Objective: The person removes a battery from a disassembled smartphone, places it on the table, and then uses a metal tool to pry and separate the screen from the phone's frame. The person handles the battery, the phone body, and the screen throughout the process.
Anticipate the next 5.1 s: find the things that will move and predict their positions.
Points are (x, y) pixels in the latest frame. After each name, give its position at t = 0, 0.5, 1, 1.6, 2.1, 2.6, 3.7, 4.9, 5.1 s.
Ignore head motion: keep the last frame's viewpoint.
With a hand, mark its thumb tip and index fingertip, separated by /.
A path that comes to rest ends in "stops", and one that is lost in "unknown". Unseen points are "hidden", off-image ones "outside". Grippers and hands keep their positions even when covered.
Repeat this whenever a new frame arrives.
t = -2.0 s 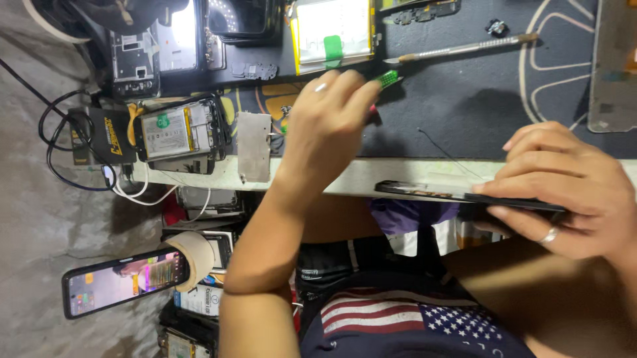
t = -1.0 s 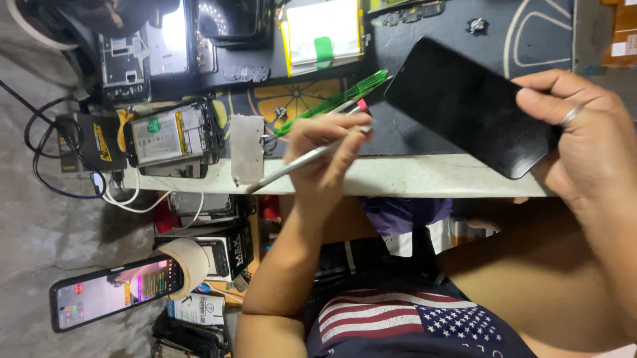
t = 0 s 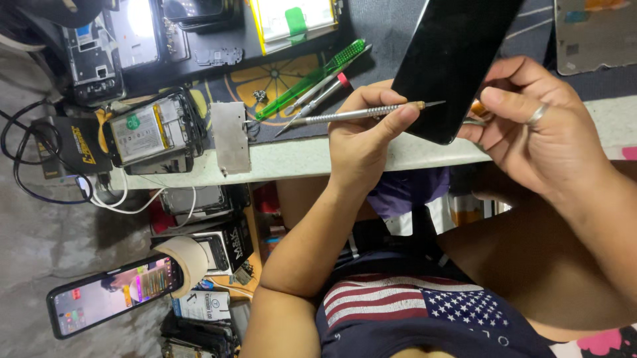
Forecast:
black smartphone: (458, 52) (477, 75) (457, 187) (450, 82) (440, 89) (438, 88) (433, 87) (427, 86) (426, 86)
silver metal craft knife: (366, 112) (365, 129) (401, 137) (297, 74) (305, 82) (307, 80) (328, 91) (316, 87) (317, 87)
left hand: (407, 114)/(399, 109) (410, 136)/(400, 127) (418, 195)/(421, 173) (346, 58)/(344, 49) (359, 52)/(348, 47) (362, 49)/(351, 49) (374, 46)/(357, 46) (366, 46)/(356, 54) (365, 46)/(354, 54)
right hand: (492, 90)/(485, 78) (494, 110)/(534, 65) (455, 195)/(444, 133) (465, 66)/(471, 21) (438, 70)/(453, 27) (436, 75)/(456, 25) (429, 81)/(470, 37) (412, 88)/(459, 49) (406, 89)/(457, 44)

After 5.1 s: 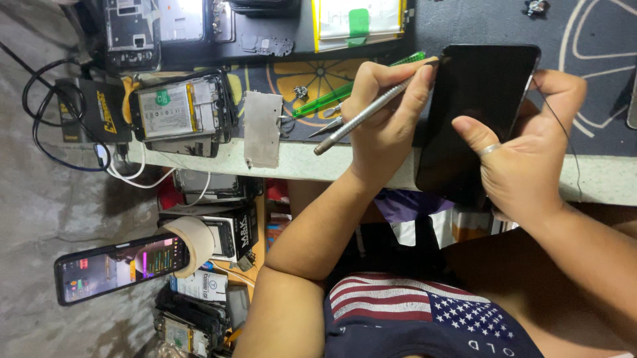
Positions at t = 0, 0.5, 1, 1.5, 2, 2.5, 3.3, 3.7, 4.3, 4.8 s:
black smartphone: (477, 124) (480, 123) (482, 120) (483, 121) (486, 119) (486, 121) (510, 121) (524, 134) (522, 137) (522, 140)
silver metal craft knife: (370, 109) (402, 137) (390, 124) (387, 122) (380, 120) (369, 115) (366, 105) (366, 113) (379, 106) (380, 111)
left hand: (427, 74)/(413, 79) (443, 78)/(424, 85) (437, 77)/(421, 86) (434, 81)/(420, 85) (431, 82)/(417, 90) (424, 85)/(409, 90) (426, 85)/(421, 82) (434, 92)/(430, 86) (441, 100)/(438, 91) (439, 105)/(440, 98)
right hand: (454, 123)/(522, 90) (459, 121)/(528, 85) (463, 116)/(526, 83) (466, 116)/(527, 82) (469, 120)/(531, 76) (472, 120)/(533, 82) (500, 120)/(546, 73) (513, 130)/(559, 81) (512, 137)/(554, 86) (514, 137)/(554, 91)

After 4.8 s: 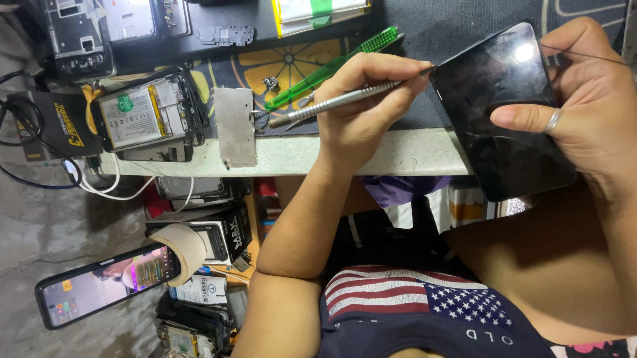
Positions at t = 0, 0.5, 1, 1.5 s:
silver metal craft knife: (350, 97) (355, 110) (354, 100) (348, 104)

